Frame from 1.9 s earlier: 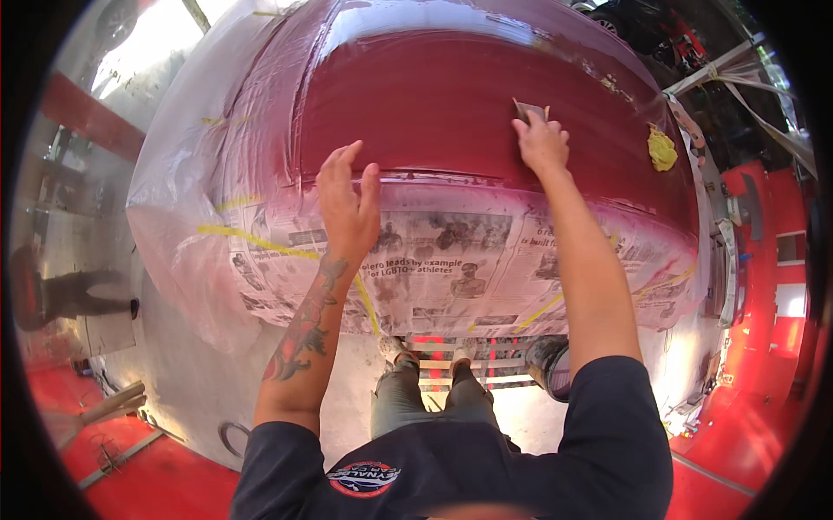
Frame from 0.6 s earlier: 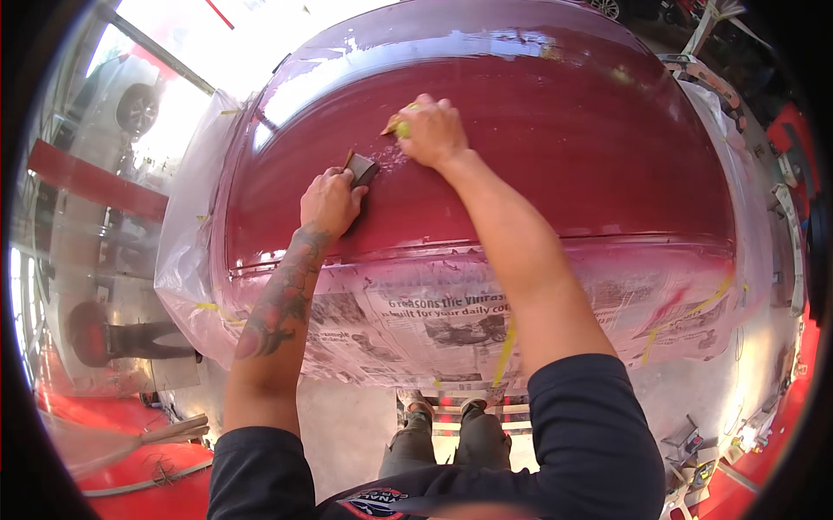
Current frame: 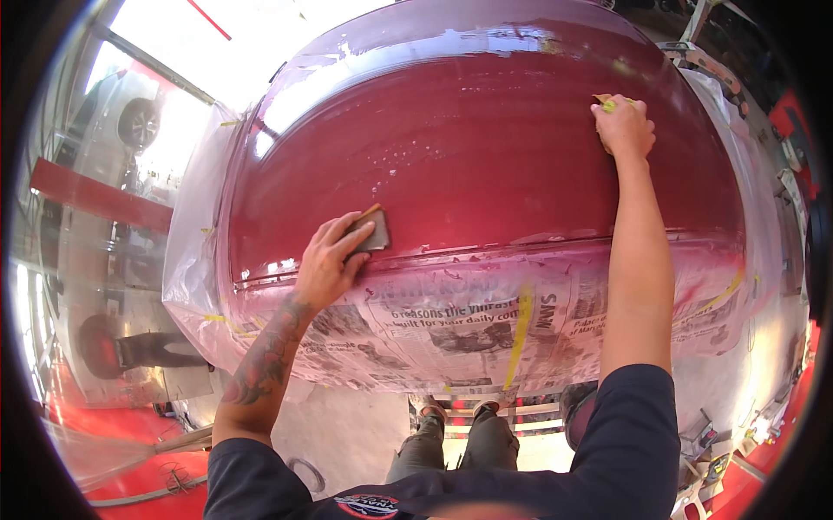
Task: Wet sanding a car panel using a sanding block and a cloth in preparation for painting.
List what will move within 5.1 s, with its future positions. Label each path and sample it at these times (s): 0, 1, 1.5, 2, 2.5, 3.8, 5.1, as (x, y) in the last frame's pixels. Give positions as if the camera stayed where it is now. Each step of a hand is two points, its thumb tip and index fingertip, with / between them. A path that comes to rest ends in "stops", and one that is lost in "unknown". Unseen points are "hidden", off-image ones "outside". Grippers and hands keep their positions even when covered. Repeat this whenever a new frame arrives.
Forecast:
gray sanding block with sandpaper: (368, 230) (508, 223) (521, 225) (517, 202) (525, 204) (394, 69) (477, 59)
yellow cloth: (608, 105) (614, 126) (611, 133) (618, 123) (617, 121) (617, 111) (626, 125)
left hand: (367, 246)/(373, 216) (508, 251)/(536, 233) (519, 252)/(548, 229) (506, 214)/(530, 194) (515, 217)/(536, 198) (392, 84)/(393, 70) (474, 68)/(466, 56)
right hand: (587, 107)/(600, 98) (606, 108)/(621, 108) (609, 107)/(623, 108) (609, 112)/(625, 110) (605, 116)/(621, 109) (600, 113)/(614, 106) (615, 115)/(630, 110)

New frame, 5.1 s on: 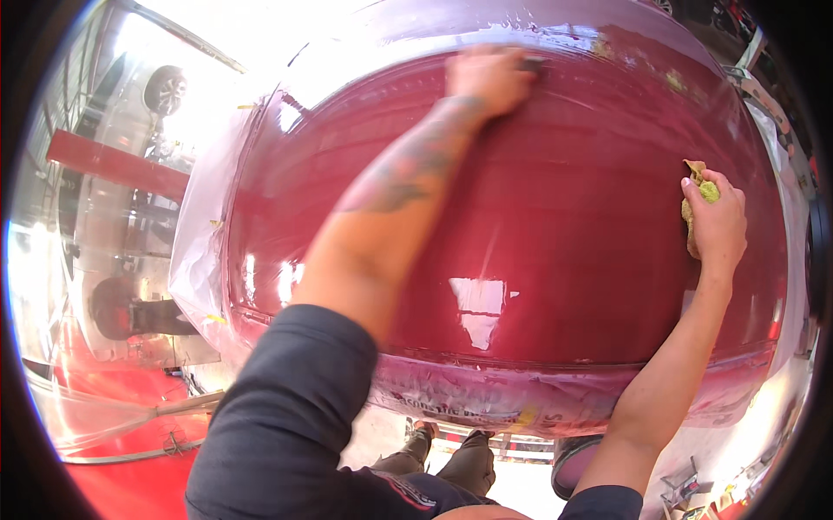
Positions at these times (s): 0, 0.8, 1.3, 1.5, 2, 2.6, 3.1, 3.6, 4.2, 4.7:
gray sanding block with sandpaper: (527, 66) (581, 130) (367, 157) (617, 259) (324, 235) (303, 201) (253, 173) (588, 103) (319, 96) (537, 47)
yellow cloth: (702, 198) (707, 193) (698, 188) (702, 186) (703, 182) (696, 182) (698, 186) (712, 197) stops
left hand: (522, 78)/(513, 60) (566, 148)/(567, 120) (372, 175)/(364, 151) (595, 274)/(610, 248) (332, 262)/(325, 235) (315, 217)/(312, 195) (263, 169)/(252, 162) (567, 109)/(564, 85) (317, 98)/(310, 91) (528, 57)/(522, 45)
right hand: (692, 181)/(709, 175) (694, 172)/(710, 165) (686, 171)/(701, 161) (692, 172)/(707, 161) (691, 164)/(703, 154) (685, 164)/(700, 155) (690, 170)/(704, 161) (698, 174)/(711, 166) (693, 181)/(711, 172) (692, 178)/(710, 169)

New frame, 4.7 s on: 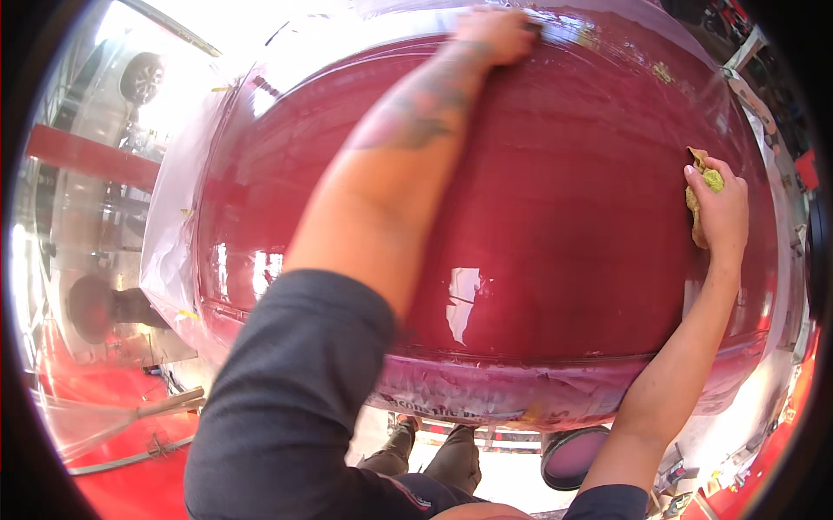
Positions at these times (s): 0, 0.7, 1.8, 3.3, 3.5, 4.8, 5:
gray sanding block with sandpaper: (531, 27) (597, 72) (633, 183) (251, 279) (308, 289) (224, 197) (240, 220)
yellow cloth: (705, 186) (692, 178) (701, 177) (689, 160) (690, 161) (704, 183) (718, 193)
left hand: (521, 36)/(514, 24) (594, 83)/(587, 68) (611, 202)/(626, 176) (276, 305)/(278, 275) (316, 318)/(326, 289) (230, 219)/(225, 200) (236, 235)/(233, 210)
right hand: (690, 166)/(707, 158) (680, 165)/(697, 153) (688, 162)/(702, 152) (680, 146)/(686, 138) (678, 145)/(690, 136) (698, 170)/(701, 158) (709, 177)/(711, 166)

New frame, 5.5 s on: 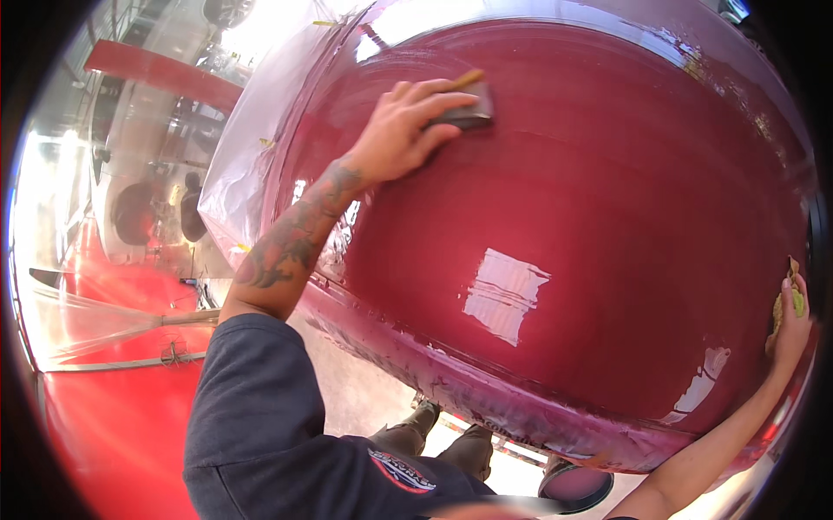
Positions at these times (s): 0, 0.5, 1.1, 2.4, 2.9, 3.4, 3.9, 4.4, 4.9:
gray sanding block with sandpaper: (462, 104) (541, 10) (354, 60) (624, 102) (321, 166) (358, 202) (298, 162) (309, 173) (338, 141)
yellow cloth: (791, 303) (787, 293) (783, 295) (779, 274) (782, 263) (533, 160) (693, 200) (675, 174) (664, 183)
left hand: (444, 118)/(458, 87) (549, 23)/(536, 10) (361, 60)/(349, 51) (614, 120)/(615, 93) (337, 180)/(333, 156) (359, 226)/(358, 200) (315, 181)/(308, 159) (311, 200)/(308, 175) (338, 175)/(336, 145)
right hand: (790, 283)/(796, 274) (788, 275)/(796, 269) (783, 272)/(794, 269) (775, 265)/(789, 253) (769, 247)/(786, 237) (513, 165)/(537, 142) (663, 185)/(716, 174) (638, 155)/(687, 133) (629, 164)/(679, 145)

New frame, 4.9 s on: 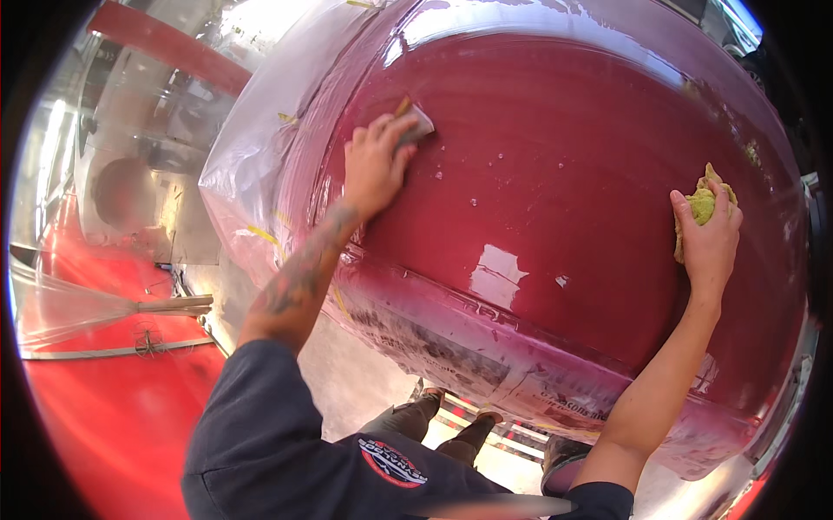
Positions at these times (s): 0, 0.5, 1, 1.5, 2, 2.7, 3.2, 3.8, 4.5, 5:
gray sanding block with sandpaper: (411, 123) (441, 59) (419, 27) (707, 124) (427, 28) (382, 66) (471, 116) (477, 194) (692, 334) (746, 185)
yellow cloth: (700, 207) (699, 204) (697, 209) (695, 208) (696, 208) (697, 205) (695, 205) (657, 168) (782, 300) (778, 289)
left hand: (405, 158)/(408, 127) (443, 84)/(448, 64) (427, 37)/(422, 25) (693, 131)/(694, 112) (442, 31)/(429, 23) (389, 71)/(382, 56) (458, 141)/(467, 114) (466, 219)/(490, 193) (673, 350)/(698, 341) (738, 196)/(746, 179)
right hand: (679, 190)/(712, 180) (675, 192)/(709, 179) (675, 201)/(710, 184) (676, 203)/(708, 187) (673, 204)/(706, 188) (674, 199)/(708, 182) (673, 199)/(708, 182) (641, 182)/(661, 155) (781, 291)/(787, 296) (779, 280)/(787, 282)

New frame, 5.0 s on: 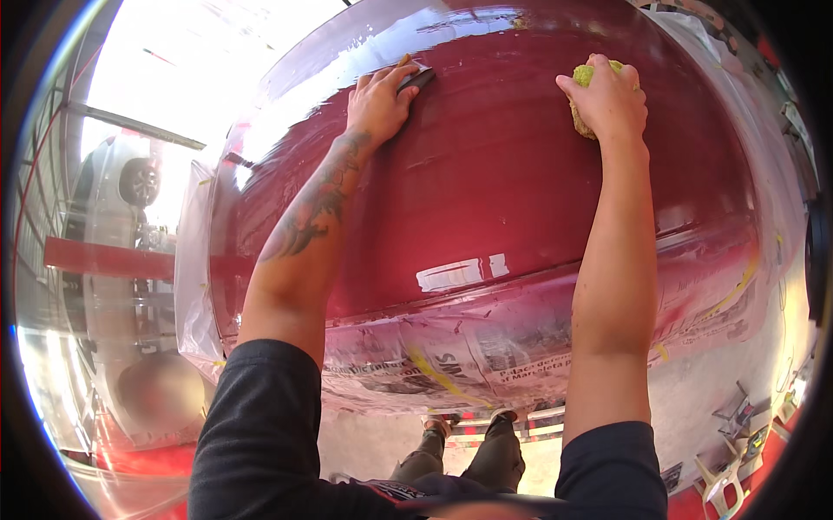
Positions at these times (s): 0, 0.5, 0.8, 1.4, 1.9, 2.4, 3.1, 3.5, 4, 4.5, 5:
gray sanding block with sandpaper: (415, 78) (466, 55) (472, 217) (252, 161) (515, 27) (346, 81) (245, 204) (529, 81) (257, 197) (452, 82) (364, 135)
yellow cloth: (586, 86) (592, 91) (610, 99) (593, 94) (619, 99) (624, 102) (603, 94) (604, 94) (610, 95) stops
left hand: (414, 96)/(415, 73) (468, 72)/(473, 52) (459, 218)/(477, 195) (253, 160)/(241, 161) (514, 36)/(505, 29) (351, 82)/(345, 87) (245, 205)/(235, 206) (532, 101)/(529, 83) (257, 196)/(247, 197) (450, 96)/(450, 79) (369, 149)/(360, 133)
right hand: (567, 79)/(595, 67) (573, 85)/(601, 66) (588, 95)/(615, 76) (575, 88)/(600, 68) (594, 93)/(622, 77) (603, 97)/(629, 80) (578, 88)/(607, 71) (581, 86)/(605, 70) (589, 91)/(616, 71) stops

